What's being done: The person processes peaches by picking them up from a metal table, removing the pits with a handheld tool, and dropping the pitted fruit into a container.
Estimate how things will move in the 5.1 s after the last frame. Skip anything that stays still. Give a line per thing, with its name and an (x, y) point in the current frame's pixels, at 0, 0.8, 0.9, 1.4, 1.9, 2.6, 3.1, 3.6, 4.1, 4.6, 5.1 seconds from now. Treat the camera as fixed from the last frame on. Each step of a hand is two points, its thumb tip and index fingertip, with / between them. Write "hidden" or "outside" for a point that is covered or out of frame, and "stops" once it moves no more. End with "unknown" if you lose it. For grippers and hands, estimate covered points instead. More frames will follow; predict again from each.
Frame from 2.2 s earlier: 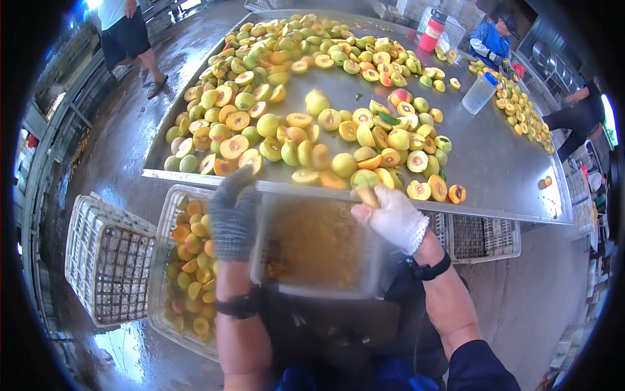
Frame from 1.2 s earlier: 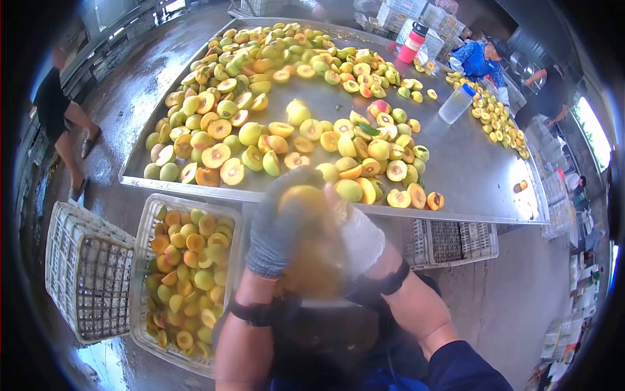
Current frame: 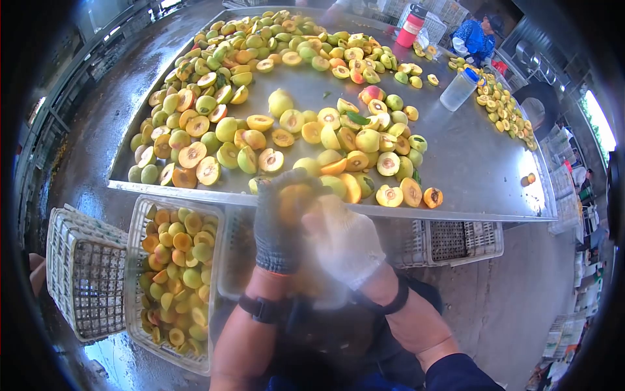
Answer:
wooden-handled pitting tool: (320, 208) (305, 221) (307, 220) (318, 218) (316, 217) (316, 227) (316, 231) (299, 152) (292, 145) (315, 190) (315, 207)
yellow peach half: (295, 202) (290, 211) (293, 210) (302, 213) (302, 211) (293, 218) hidden hidden hidden hidden hidden
yellow-green peach half: (306, 169) (306, 169) (306, 169) (306, 169) (306, 169) (306, 169) (306, 169) (291, 165) (278, 165) (287, 206) (281, 198)
left hand: (268, 186)/(302, 176) (299, 199)/(295, 190) (292, 188)/(297, 190) (307, 196)/(309, 191) (315, 207)/(314, 195) (267, 181)/(297, 190) (214, 198)/(209, 192) (207, 199)/(201, 192) (233, 195)/(231, 182) (295, 218)/(285, 188) (294, 196)/(276, 163)
right hand: (305, 218)/(318, 211) (298, 231)/(310, 228) (301, 233)/(314, 232) (320, 215)/(324, 240) (310, 230)/(320, 235) (332, 240)/(306, 247) (310, 249)/(316, 237) (299, 172)/(302, 159) (283, 165)/(288, 166) (303, 204)/(303, 182) (309, 220)/(314, 207)

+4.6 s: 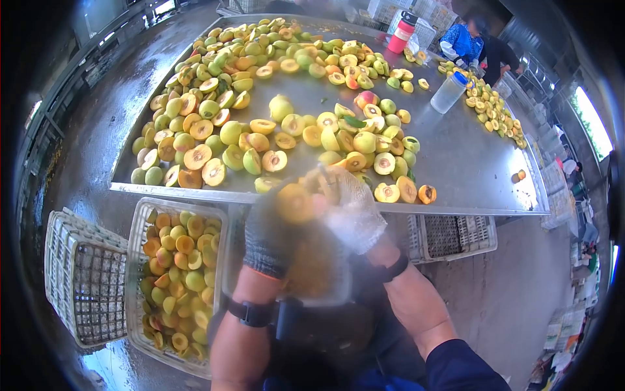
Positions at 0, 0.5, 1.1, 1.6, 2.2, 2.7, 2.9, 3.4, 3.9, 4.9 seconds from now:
wooden-handled pitting tool: (323, 185) (324, 199) (319, 204) (319, 215) (328, 220) (321, 223) (328, 217) (318, 222) (332, 228) (286, 143)
yellow-green peach half: (295, 202) (291, 194) (305, 194) (309, 205) (318, 211) (308, 211) (310, 209) (310, 208) (323, 218) hidden
left hand: (303, 213)/(293, 185) (302, 192)/(286, 162) (291, 177)/(300, 173) (316, 196)/(315, 188) (323, 195)/(323, 203) (295, 184)/(307, 193) (294, 179)/(315, 180) (303, 190)/(307, 196) (322, 206)/(316, 201) (196, 194)/(190, 182)
right hand: (313, 198)/(312, 178) (320, 211)/(323, 200) (310, 214)/(317, 210) (316, 226)/(326, 223) (328, 226)/(338, 245) (314, 234)/(320, 243) (325, 214)/(327, 237) (313, 231)/(315, 235) (322, 239)/(321, 259) (282, 161)/(293, 151)

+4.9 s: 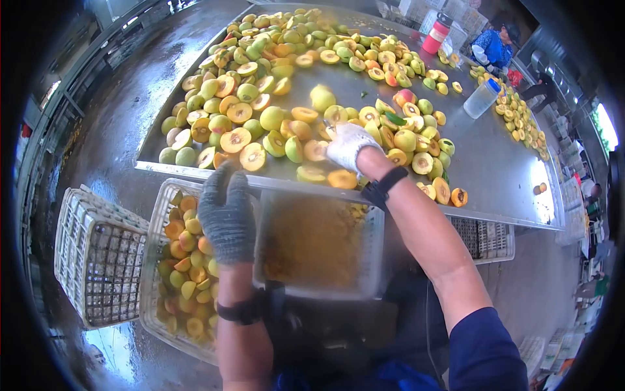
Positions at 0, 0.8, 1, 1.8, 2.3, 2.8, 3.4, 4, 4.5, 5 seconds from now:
wooden-handled pitting tool: (331, 134) (350, 204) (357, 203) (367, 212) (369, 214) (370, 223) (378, 218) (376, 222) (378, 227) (384, 231)
orange-fleshed peach half: (315, 151) (312, 199) (333, 194) (353, 203) (359, 202) (359, 210) (367, 207) (365, 208) (380, 212) (375, 217)
left hand: (240, 178)/(233, 165) (317, 184)/(319, 170) (342, 184)/(337, 166) (365, 199)/(360, 193) (356, 186)/(358, 187) (362, 200)/(350, 193) (375, 202)/(367, 193) (374, 204)/(366, 190) (392, 209)/(383, 202) (382, 210)/(375, 207)
right hand: (327, 151)/(337, 142) (345, 218)/(350, 203) (346, 220)/(356, 202) (358, 230)/(368, 221) (368, 225)/(371, 224) (363, 236)/(367, 242) (376, 228)/(374, 237) (369, 234)/(369, 236) (377, 233)/(368, 240) (382, 235)/(376, 256)

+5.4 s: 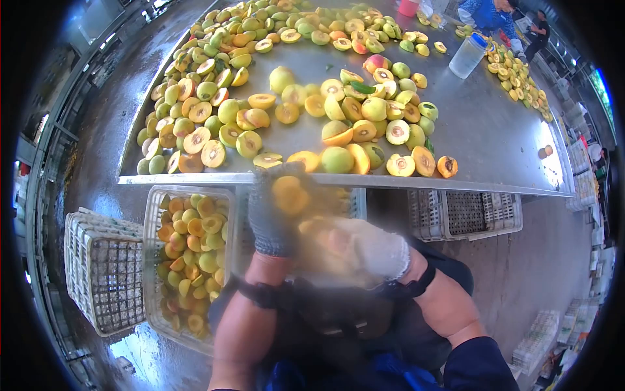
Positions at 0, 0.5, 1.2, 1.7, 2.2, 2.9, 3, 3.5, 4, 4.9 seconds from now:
wooden-handled pitting tool: (318, 225) (316, 220) (322, 138) (324, 171) (350, 175) (329, 188) (324, 188) (313, 189) (318, 191) (316, 212)
orange-fleshed peach half: (289, 195) (235, 204) hidden hidden hidden hidden hidden hidden hidden hidden
green-skinned peach half: (336, 160) (336, 160) (324, 157) (301, 183) (315, 178) (291, 168) (289, 172) (294, 173) (297, 178) (314, 196)
left hand: (297, 180)/(292, 168) (227, 187)/(231, 174) (186, 198)/(179, 192) (268, 170)/(298, 168) (319, 174)/(302, 149) (266, 155)/(287, 133) (265, 156)/(291, 136) (264, 161)/(291, 152) (293, 163)/(303, 161) (297, 172)/(312, 181)
right hand: (321, 238)/(305, 232) (319, 242)/(310, 214) (314, 165)/(337, 142) (303, 194)/(301, 166) (324, 192)/(327, 178) (326, 200)/(329, 178) (321, 203)/(325, 183) (300, 202)/(308, 196) (305, 196)/(311, 206) (314, 214)/(316, 233)

